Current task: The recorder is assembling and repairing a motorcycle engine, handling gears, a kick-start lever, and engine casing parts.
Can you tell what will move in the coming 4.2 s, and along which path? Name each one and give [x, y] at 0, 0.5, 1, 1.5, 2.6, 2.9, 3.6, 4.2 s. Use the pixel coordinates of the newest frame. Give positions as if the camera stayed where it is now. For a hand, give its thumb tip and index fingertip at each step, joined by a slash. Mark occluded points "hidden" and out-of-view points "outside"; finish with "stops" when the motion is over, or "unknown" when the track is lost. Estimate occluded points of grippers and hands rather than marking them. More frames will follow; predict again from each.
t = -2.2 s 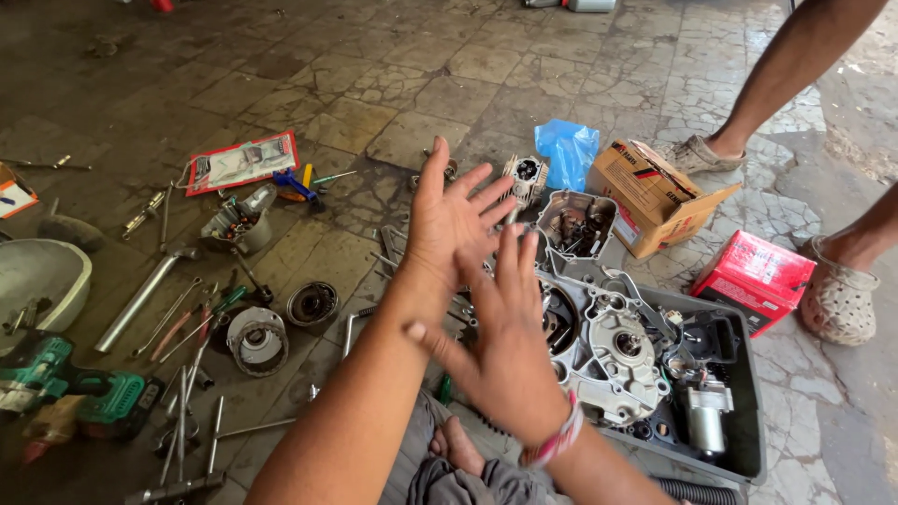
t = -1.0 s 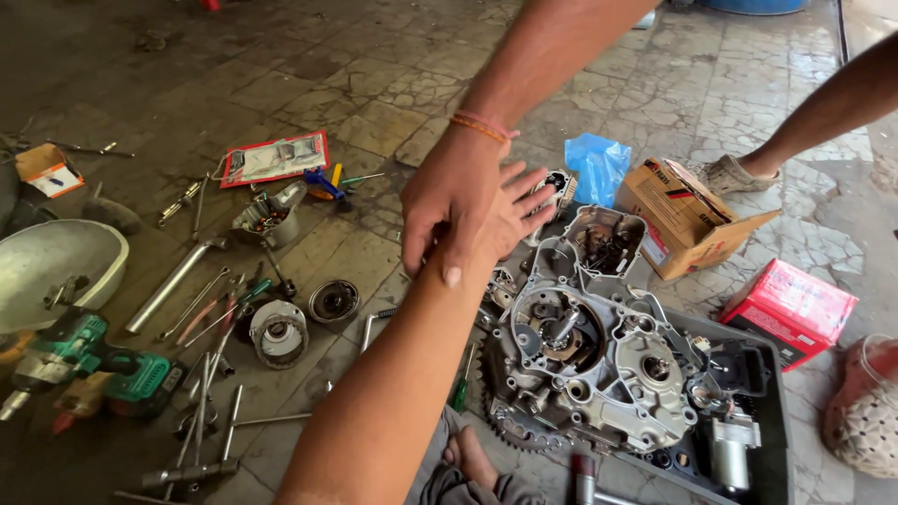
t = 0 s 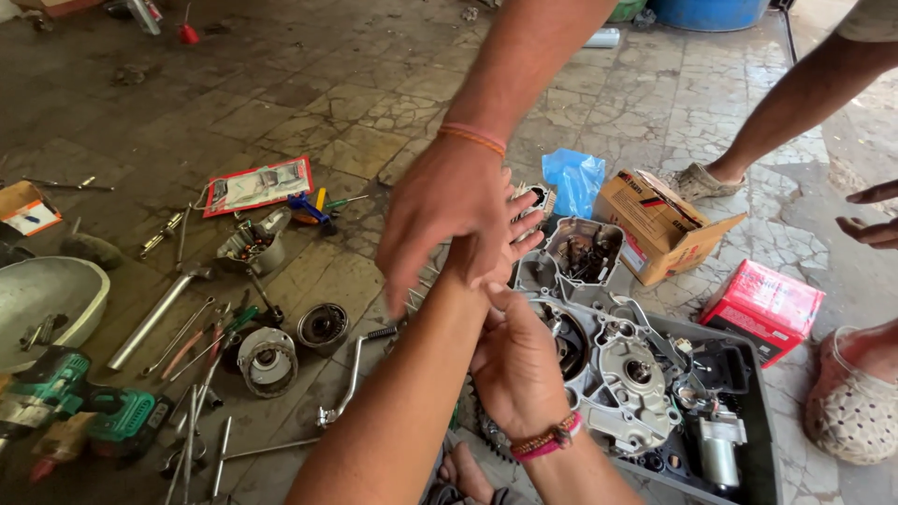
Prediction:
left hand: [494, 188]/[513, 184] [559, 194]/[567, 224] [539, 223]/[531, 255] [548, 150]/[574, 166] [506, 194]/[523, 199] [473, 184]/[522, 193] [442, 181]/[516, 180] [437, 189]/[503, 191]
right hand: [500, 287]/[470, 280] [488, 290]/[477, 285] [486, 293]/[476, 288] [481, 297]/[476, 291] [475, 301]/[477, 304] [470, 308]/[535, 263] [450, 355]/[483, 293] [446, 349]/[499, 279]

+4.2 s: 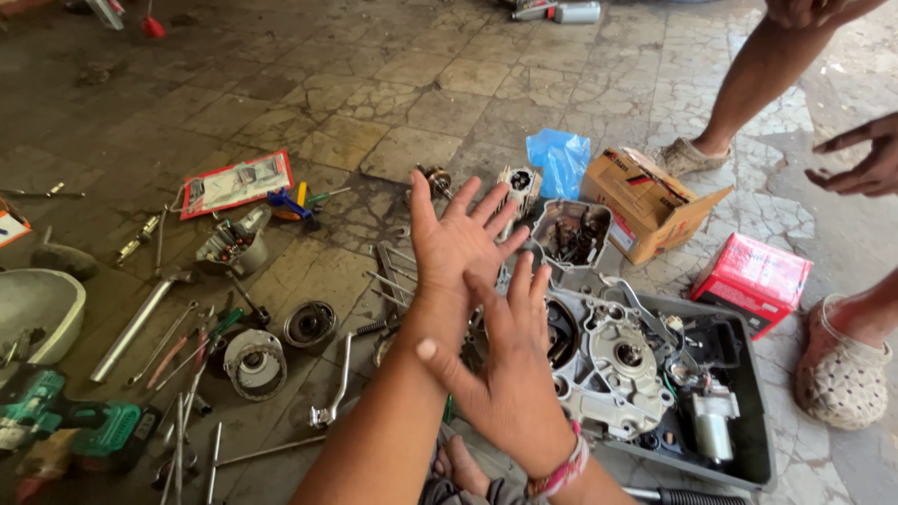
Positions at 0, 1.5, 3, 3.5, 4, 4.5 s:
left hand: [411, 180]/[482, 178] [434, 206]/[492, 207] [446, 307]/[455, 310] [449, 300]/[489, 281] [564, 322]/[603, 296] [548, 327]/[591, 309]
right hand: [426, 348]/[478, 272] [429, 420]/[490, 322] [676, 354]/[641, 359] outside/[578, 449] [600, 438]/[562, 432] outside/[534, 455]

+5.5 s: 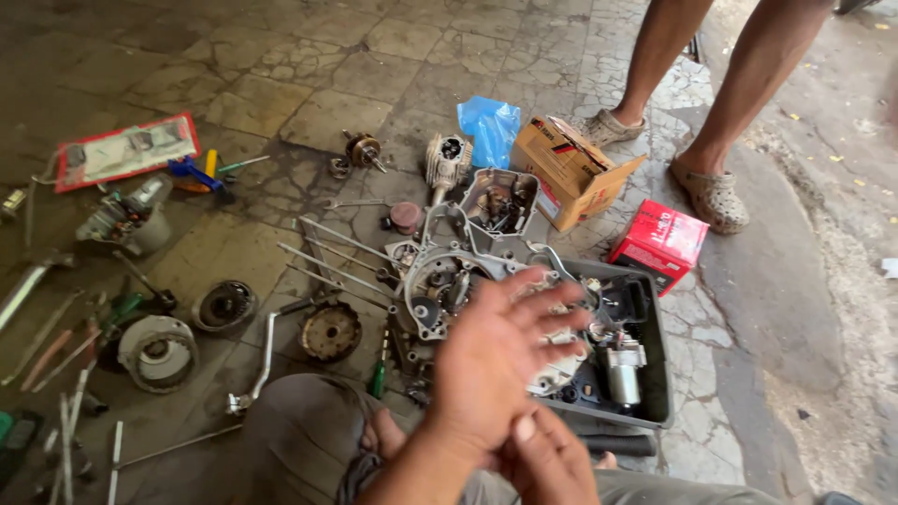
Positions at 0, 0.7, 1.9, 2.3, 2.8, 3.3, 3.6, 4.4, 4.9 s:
dark gray plastic parts tray: [610, 344] [610, 344] [610, 344] [610, 344] [614, 340] [623, 321] [614, 326] stops
red Hero parts box: [658, 245] [658, 245] [658, 245] [658, 245] [658, 245] [671, 232] [659, 234] stops
mallet with black ribbed grip: [596, 443] [596, 443] [596, 443] [596, 443] [596, 443] [596, 443] [569, 428] [573, 406] [573, 406]
left hand: [477, 285]/[541, 273] [150, 273]/[215, 165] [379, 378]/[359, 358] [380, 371]/[360, 351] [380, 370]/[362, 349] [381, 367]/[362, 348] [381, 367]/[362, 347] [374, 369]/[354, 350] [369, 382]/[352, 358]
right hand: [542, 421]/[505, 395] [550, 479]/[533, 453] [581, 465]/[596, 444] [554, 416]/[564, 437] [577, 389]/[562, 393] [589, 371]/[579, 376] [545, 442]/[550, 421] [482, 474]/[493, 475] [432, 503]/[460, 443]

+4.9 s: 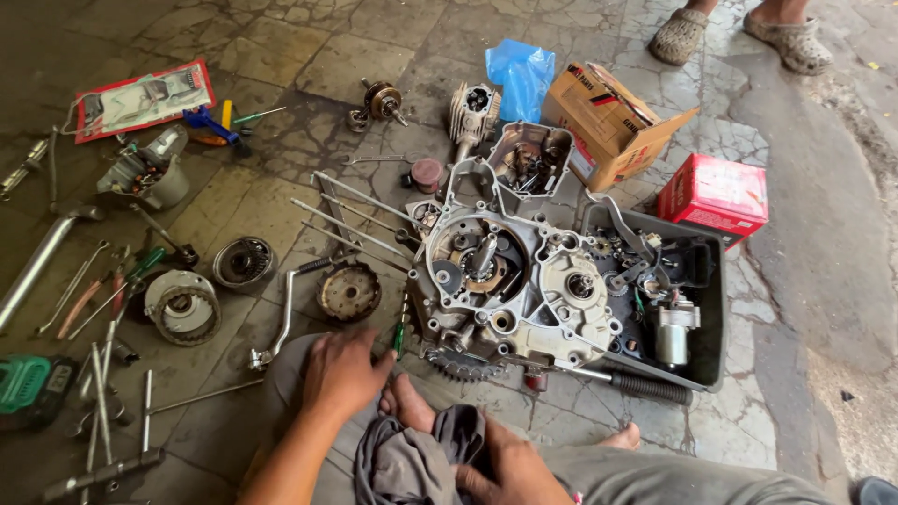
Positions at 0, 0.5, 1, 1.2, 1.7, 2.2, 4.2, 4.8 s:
gray cloth rag: [417, 460] [384, 488] [392, 502] [396, 494] [408, 462] [408, 462] hidden hidden
dark timing chain: hidden hidden hidden hidden hidden hidden [230, 250] [304, 266]
left hand: [391, 355]/[372, 329] [363, 414]/[333, 369] [360, 491]/[343, 440] [368, 487]/[351, 434] [362, 356]/[330, 328] [362, 334]/[334, 336] [238, 243]/[231, 257] [275, 235]/[280, 240]
right hand: [456, 475]/[484, 416] outside/[404, 440] outside/[397, 450] outside/[411, 445] [424, 406]/[419, 419] [411, 378]/[402, 406] unknown

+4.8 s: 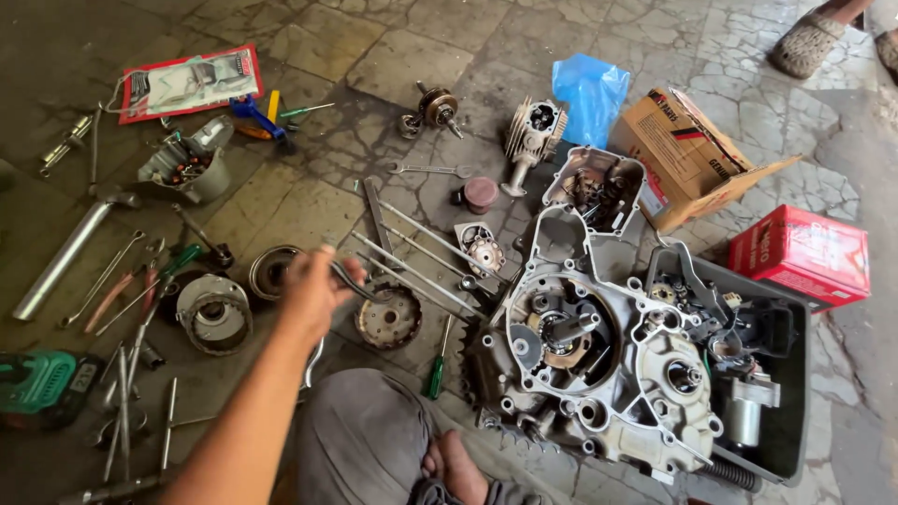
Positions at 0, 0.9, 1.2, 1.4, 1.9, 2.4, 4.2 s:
dark timing chain: [354, 283] [394, 321] stops
dark round starter gear: [274, 271] [282, 275] [290, 272] [289, 270] [287, 273] [281, 277] [285, 327]
left hand: [330, 251]/[334, 256] [288, 283]/[271, 265] [295, 284]/[276, 266] [299, 285]/[274, 266] [300, 290]/[279, 259] [308, 290]/[290, 275] [312, 342]/[301, 330]
right hand: [454, 430]/[441, 460] [461, 436]/[448, 469] [463, 438]/[449, 472] [462, 439]/[448, 475] [457, 439]/[446, 475] [459, 437]/[443, 467] outside/[691, 501]

